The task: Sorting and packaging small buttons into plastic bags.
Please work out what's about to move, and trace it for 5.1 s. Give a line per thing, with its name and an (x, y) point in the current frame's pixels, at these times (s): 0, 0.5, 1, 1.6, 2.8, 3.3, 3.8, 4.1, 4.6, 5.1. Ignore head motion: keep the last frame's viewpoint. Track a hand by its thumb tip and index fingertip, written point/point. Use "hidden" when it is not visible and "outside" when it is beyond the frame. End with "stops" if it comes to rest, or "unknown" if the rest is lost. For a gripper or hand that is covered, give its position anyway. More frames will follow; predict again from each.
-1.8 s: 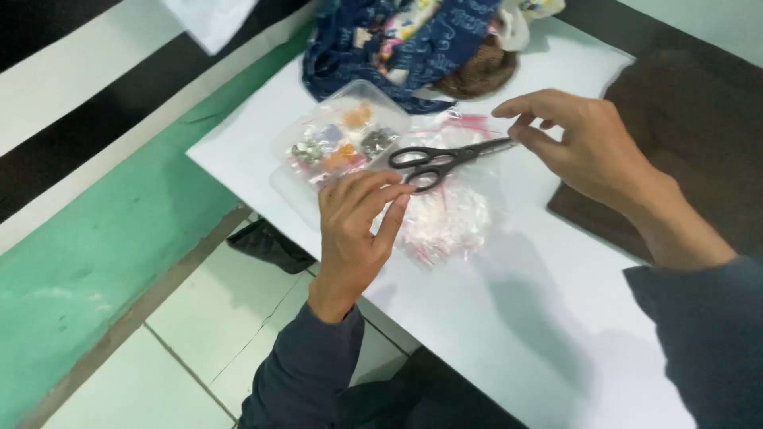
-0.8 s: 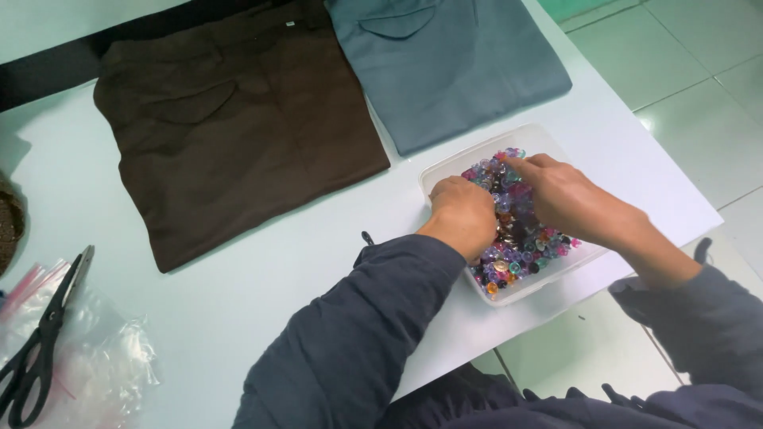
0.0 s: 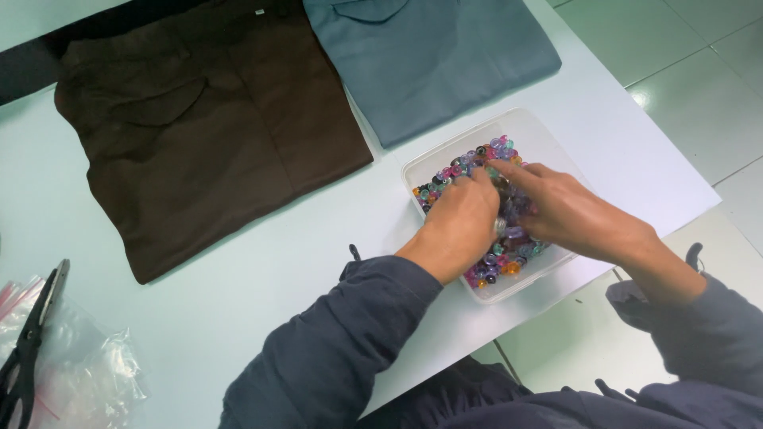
translucent teal button: hidden hidden hidden (372, 298) (344, 299) (344, 299) (344, 299) hidden hidden hidden
left hand: (492, 228)/(481, 182) (463, 216)/(465, 220) (479, 254)/(481, 258) (360, 299)/(370, 289) (452, 241)/(442, 235) (424, 236)/(411, 240) (340, 278)/(338, 279) (365, 260)/(365, 252) (452, 240)/(435, 246) (434, 221)/(429, 238)
right hand: (518, 223)/(489, 163) (523, 222)/(519, 219) (501, 257)/(506, 255) (373, 299)/(376, 288) (476, 240)/(465, 236) (420, 242)/(429, 234) (360, 284)/(356, 278) (398, 277)/(392, 269) (468, 251)/(474, 245) (466, 226)/(459, 221)

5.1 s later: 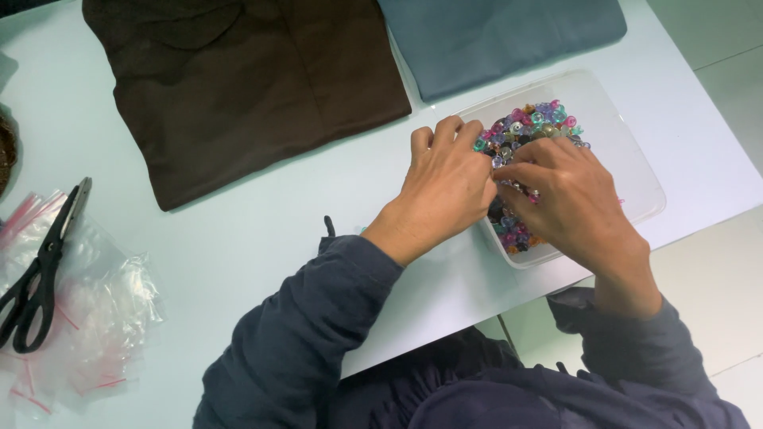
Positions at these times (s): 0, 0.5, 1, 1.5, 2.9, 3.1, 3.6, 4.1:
translucent teal button: hidden (479, 167) (380, 234) hidden hidden hidden hidden hidden
translucent teal button: hidden hidden hidden hidden (396, 239) (382, 229) hidden hidden
left hand: (474, 176)/(466, 193) (461, 173)/(475, 168) (372, 254)/(379, 223) (450, 231)/(453, 208) (364, 235)/(383, 240) (354, 233)/(372, 228) (432, 210)/(455, 201) (505, 208)/(500, 218)
right hand: (505, 186)/(499, 180) (490, 163)/(493, 159) (397, 236)/(398, 229) (493, 226)/(492, 211) (402, 242)/(397, 230) (392, 231)/(390, 219) (486, 218)/(486, 209) (541, 219)/(545, 236)

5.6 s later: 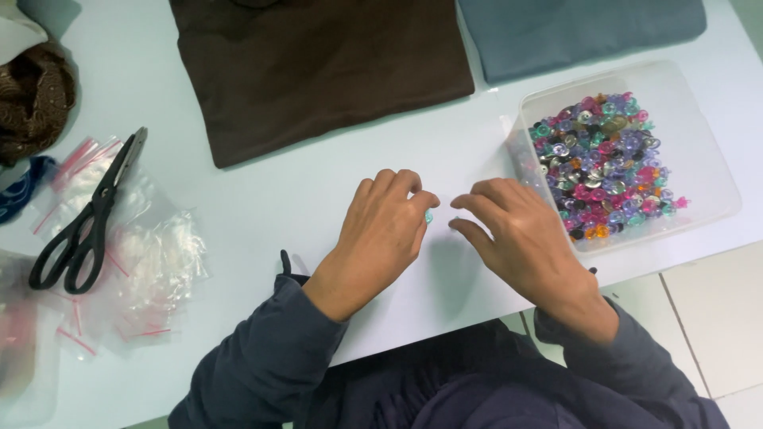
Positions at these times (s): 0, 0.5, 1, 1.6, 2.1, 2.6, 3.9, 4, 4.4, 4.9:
translucent teal button: hidden hidden hidden (468, 218) (441, 212) hidden hidden hidden hidden hidden
translucent teal button: hidden hidden hidden hidden hidden hidden (538, 158) (498, 172) (427, 196) hidden
left hand: (417, 214)/(431, 206) (570, 206)/(556, 213) (547, 189)/(545, 204) (442, 206)/(464, 209) (419, 232)/(430, 204) (458, 206)/(462, 175) (500, 167)/(525, 158) (465, 181)/(482, 170) (405, 207)/(416, 196) (495, 169)/(501, 155)
right hand: (458, 221)/(456, 207) (595, 208)/(602, 227) (576, 201)/(593, 208) (471, 222)/(480, 209) (449, 216)/(444, 204) (497, 223)/(492, 214) (541, 165)/(537, 153) (502, 181)/(497, 164) (440, 199)/(430, 187) (542, 186)/(526, 171)

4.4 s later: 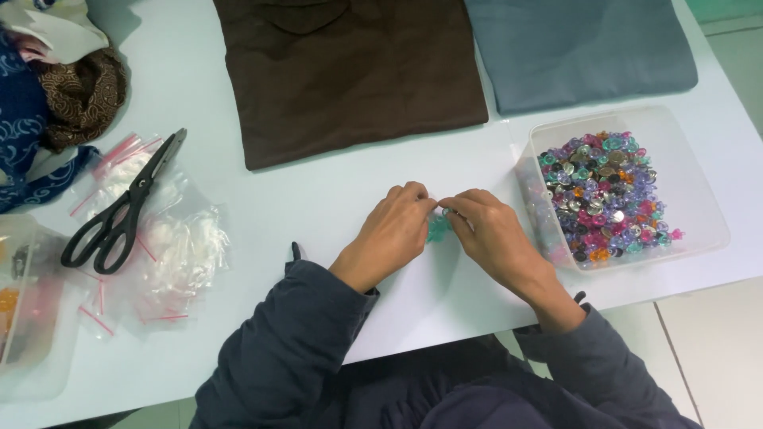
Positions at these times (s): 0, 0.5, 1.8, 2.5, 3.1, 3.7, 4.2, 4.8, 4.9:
left hand: (419, 220)/(429, 210) (507, 188)/(512, 176) (550, 184)/(558, 193) (423, 221)/(432, 220) (524, 186)/(560, 177) (541, 184)/(542, 199) (454, 214)/(470, 204) (514, 204)/(524, 193) (559, 189)/(569, 179)
right hand: (452, 215)/(443, 202) (549, 206)/(535, 192) (594, 202)/(586, 175) (451, 227)/(440, 199) (575, 191)/(571, 179) (573, 194)/(567, 193) (476, 212)/(482, 198) (539, 208)/(538, 196) (591, 181)/(593, 170)

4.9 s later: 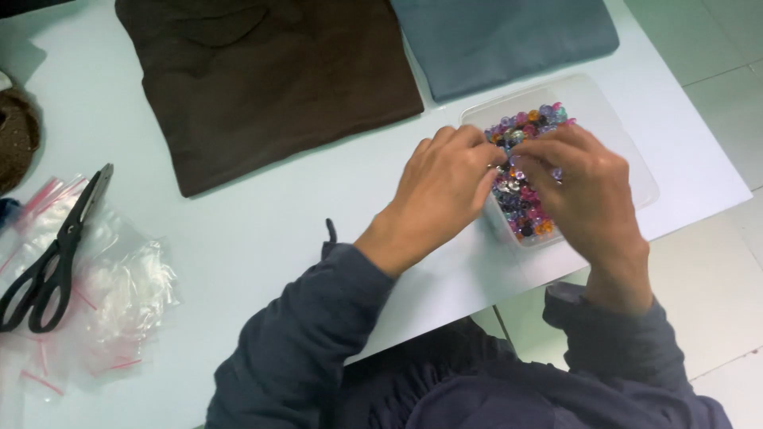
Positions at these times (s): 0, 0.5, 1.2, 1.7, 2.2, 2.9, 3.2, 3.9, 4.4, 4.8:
small clear zip bag with red seal: hidden hidden hidden hidden hidden hidden hidden (107, 353) (213, 305) (321, 234)
translucent teal button: hidden hidden (433, 202) (398, 218) hidden hidden hidden hidden hidden hidden
left hand: (489, 173)/(497, 162) (513, 153)/(510, 150) (404, 220)/(412, 199) (392, 244)/(388, 206) (390, 240)/(387, 208) (184, 321)/(177, 295) (84, 387)/(83, 368) (76, 385)/(52, 370) (158, 318)/(161, 302) (308, 237)/(305, 230)
right hand: (519, 160)/(518, 150) (537, 154)/(535, 153) (439, 209)/(434, 194) (405, 222)/(398, 209) (404, 225)/(399, 210) (225, 292)/(220, 284) (152, 327)/(144, 319) (139, 321)/(145, 315) (274, 294)/(272, 291) (327, 230)/(314, 214)

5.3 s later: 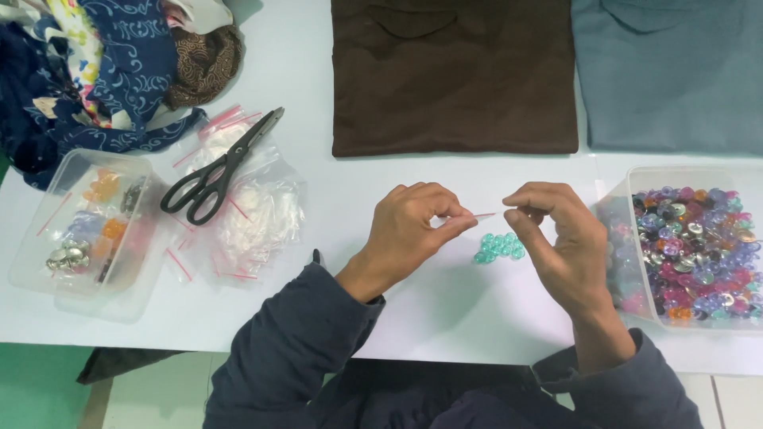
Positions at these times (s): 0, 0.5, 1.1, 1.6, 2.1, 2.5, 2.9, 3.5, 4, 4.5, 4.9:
small clear zip bag with red seal: (479, 219) (474, 218) (479, 221) (475, 230) (476, 231) (481, 256) (478, 254) (472, 239) (482, 252) (470, 235) (462, 244)
left hand: (473, 220)/(468, 219) (466, 219)/(453, 232) (479, 242)/(481, 189) (487, 255)/(476, 204) (484, 254)/(474, 210) (484, 291)/(487, 240) (487, 288)/(487, 240) (484, 267)/(473, 222) (487, 282)/(484, 234) (482, 257)/(472, 220) (479, 266)/(469, 231)
right hand: (509, 211)/(507, 200) (466, 244)/(472, 232) (472, 242)/(475, 246) (464, 246)/(466, 226) (510, 225)/(509, 212) (530, 243)/(532, 236) (522, 241)/(526, 232) (523, 262)/(526, 245) (507, 256)/(510, 239) (518, 242)/(511, 228) (515, 240)/(509, 226)

